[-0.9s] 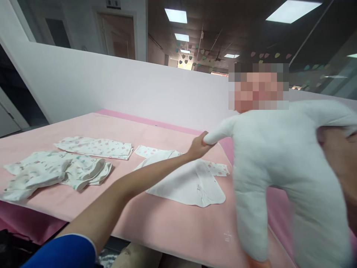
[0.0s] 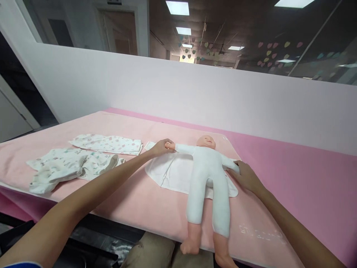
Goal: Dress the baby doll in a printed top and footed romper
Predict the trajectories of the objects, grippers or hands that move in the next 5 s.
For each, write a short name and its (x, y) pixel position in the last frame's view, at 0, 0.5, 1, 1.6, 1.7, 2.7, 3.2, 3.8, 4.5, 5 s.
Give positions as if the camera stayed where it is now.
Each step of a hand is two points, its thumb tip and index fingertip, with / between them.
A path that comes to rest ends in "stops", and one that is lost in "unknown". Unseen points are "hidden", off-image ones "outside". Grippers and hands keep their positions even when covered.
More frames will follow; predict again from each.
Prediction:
baby doll with white cloth body: (208, 168) (208, 169) (207, 170) (205, 172) (205, 172) (202, 164) (185, 162) (184, 163) (184, 166) (180, 162)
white baby top with pink print: (183, 172) (183, 173) (183, 173) (182, 172) (182, 171) (175, 172) (204, 176) (203, 180) (202, 184) (202, 178)
left hand: (176, 152)/(174, 146) (178, 147)/(172, 152) (176, 154)/(172, 154) (171, 145)/(170, 148) (172, 146)/(171, 149) (175, 149)/(172, 151) (174, 145)/(172, 147) (177, 147)/(174, 148) (213, 167)/(214, 162) (210, 156)/(202, 151)
right hand: (228, 167)/(231, 166) (182, 149)/(181, 145) (182, 146)/(183, 147) (178, 150)/(182, 152) (178, 150)/(182, 150) (213, 158)/(209, 149) (199, 156)/(194, 145) (214, 159)/(212, 161) (212, 164)/(214, 165) (221, 155)/(217, 157)

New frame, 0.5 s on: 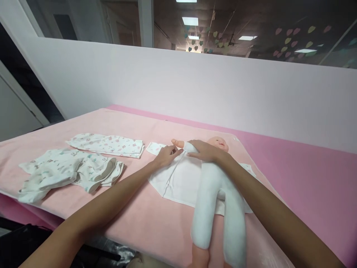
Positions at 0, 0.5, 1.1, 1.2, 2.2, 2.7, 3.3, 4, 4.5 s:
baby doll with white cloth body: (218, 177) (216, 178) (214, 179) (213, 178) (210, 170) (191, 167) (189, 168) (189, 172) (185, 167)
white baby top with pink print: (189, 179) (188, 177) (187, 176) (186, 176) (178, 178) (211, 186) (212, 189) (210, 192) (210, 185)
left hand: (183, 150)/(176, 155) (180, 157)/(176, 157) (175, 148)/(174, 150) (176, 149)/(174, 151) (179, 152)/(176, 154) (178, 148)/(176, 150) (181, 150)/(178, 151) (225, 176)/(226, 170) (221, 162)/(211, 156)
right hand: (188, 154)/(186, 148) (187, 150)/(189, 150) (183, 153)/(187, 154) (183, 153)/(187, 153) (224, 164)/(219, 153) (207, 161)/(201, 148) (224, 164)/(222, 166) (222, 170)/(224, 171) (233, 160)/(228, 162)

